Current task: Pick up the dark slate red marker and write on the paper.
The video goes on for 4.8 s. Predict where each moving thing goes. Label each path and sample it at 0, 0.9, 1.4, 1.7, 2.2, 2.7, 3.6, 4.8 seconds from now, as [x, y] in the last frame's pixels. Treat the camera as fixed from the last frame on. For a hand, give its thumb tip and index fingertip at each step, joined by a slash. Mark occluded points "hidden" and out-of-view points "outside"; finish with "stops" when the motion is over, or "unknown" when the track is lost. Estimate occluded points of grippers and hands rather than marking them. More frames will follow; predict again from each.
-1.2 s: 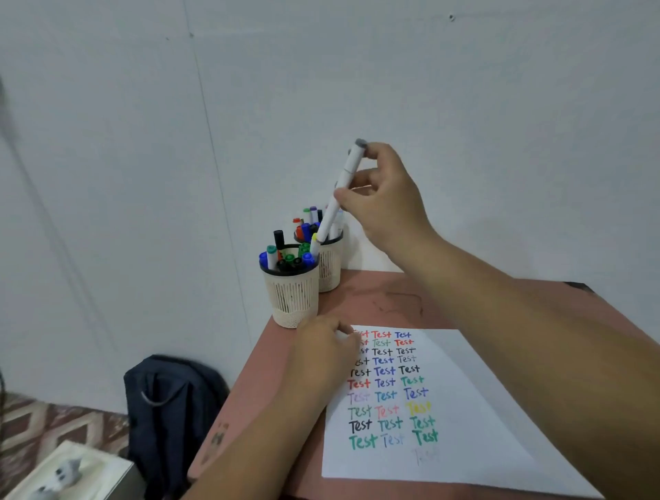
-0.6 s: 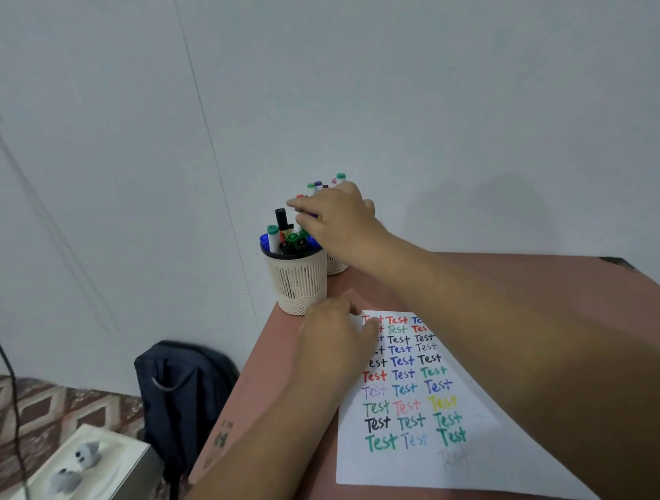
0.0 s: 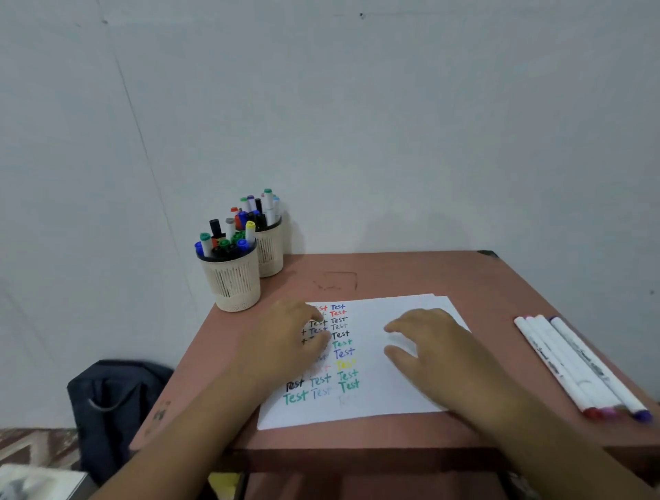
bunch of white markers: [580, 366] [576, 356] [541, 336] [568, 357] outside outside outside hidden
left hand: [330, 327]/[323, 312] [544, 378]/[519, 340] [530, 369]/[510, 348] [568, 388]/[534, 359] outside outside outside [329, 424]/[311, 363]
right hand: [386, 341]/[382, 322] [546, 344]/[582, 339] [533, 358]/[516, 322] [558, 374]/[573, 367] outside outside outside [407, 404]/[408, 354]

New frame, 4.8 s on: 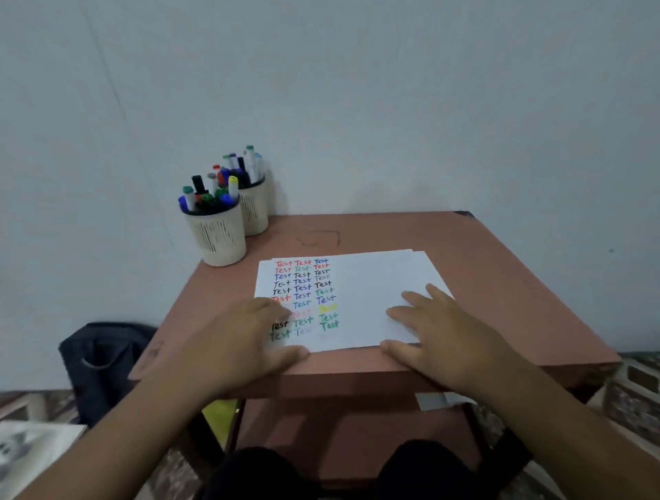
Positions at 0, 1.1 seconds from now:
white paper sheets with colorful test writing: [351, 299] [343, 242]
left hand: [310, 353]/[295, 307] [305, 258]/[301, 251]
right hand: [381, 336]/[383, 297] [358, 259]/[359, 250]

